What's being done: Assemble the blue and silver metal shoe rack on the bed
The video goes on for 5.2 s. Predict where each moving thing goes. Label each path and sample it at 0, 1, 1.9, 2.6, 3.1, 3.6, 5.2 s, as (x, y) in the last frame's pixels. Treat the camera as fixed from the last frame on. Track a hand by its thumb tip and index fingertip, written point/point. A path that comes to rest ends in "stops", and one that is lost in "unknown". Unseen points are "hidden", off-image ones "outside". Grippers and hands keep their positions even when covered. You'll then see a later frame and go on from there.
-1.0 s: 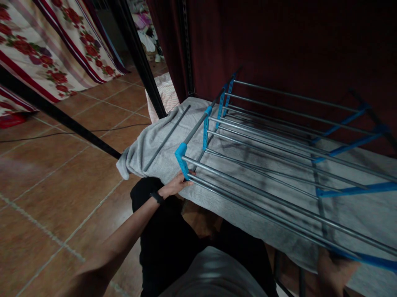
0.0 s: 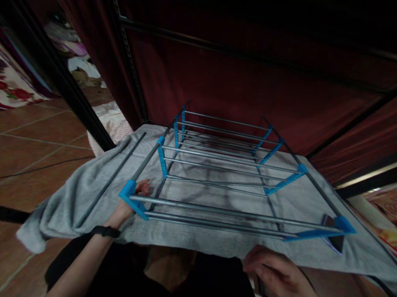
blue and silver metal shoe rack: (223, 165) (225, 161) (224, 164) (224, 164) (224, 164) (224, 163) (214, 161)
left hand: (150, 191)/(148, 183) (168, 181)/(168, 177) (167, 177)/(168, 177) stops
right hand: (259, 270)/(248, 276) (203, 183)/(200, 184) (203, 179)/(201, 181) (203, 178)/(198, 177) (202, 178)/(197, 176) (200, 177)/(196, 177) (278, 200)/(275, 197)

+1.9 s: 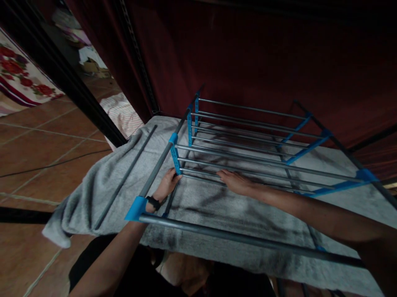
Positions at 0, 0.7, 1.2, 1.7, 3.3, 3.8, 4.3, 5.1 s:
right hand: (222, 180)/(219, 182) (221, 179)/(216, 177) (220, 179)/(215, 176) (218, 178)/(213, 177) (316, 208)/(310, 203) (299, 204)/(297, 197) (296, 201)/(297, 194) (296, 197)/(296, 193)

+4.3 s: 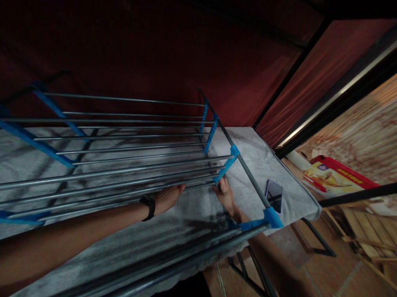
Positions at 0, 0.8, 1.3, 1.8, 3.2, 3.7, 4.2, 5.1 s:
blue and silver metal shoe rack: (143, 167) (145, 172) (144, 173) (143, 175) (146, 176) (144, 177) (138, 175) (149, 173)
left hand: (178, 194)/(186, 193) (180, 191)/(192, 186) stops

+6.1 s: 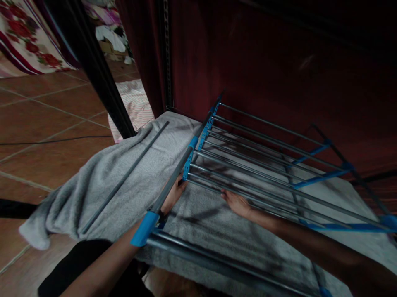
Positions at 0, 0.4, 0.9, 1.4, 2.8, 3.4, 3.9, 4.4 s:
blue and silver metal shoe rack: (261, 181) (263, 181) (262, 188) (260, 184) (273, 195) (271, 194) (246, 175) (249, 176)
silver metal rod: (243, 268) (243, 268) (243, 268) (243, 268) (243, 268) (246, 262) (231, 254) (235, 261)
left hand: (186, 181)/(187, 181) (186, 183)/(187, 181) (179, 183)/(176, 176) (165, 225)/(165, 220) (170, 235)/(171, 220) (167, 234)/(169, 220) (164, 229)/(166, 216) (161, 231)/(171, 212)
right hand: (223, 196)/(221, 192) (228, 205)/(222, 191) outside/(361, 240) outside unknown

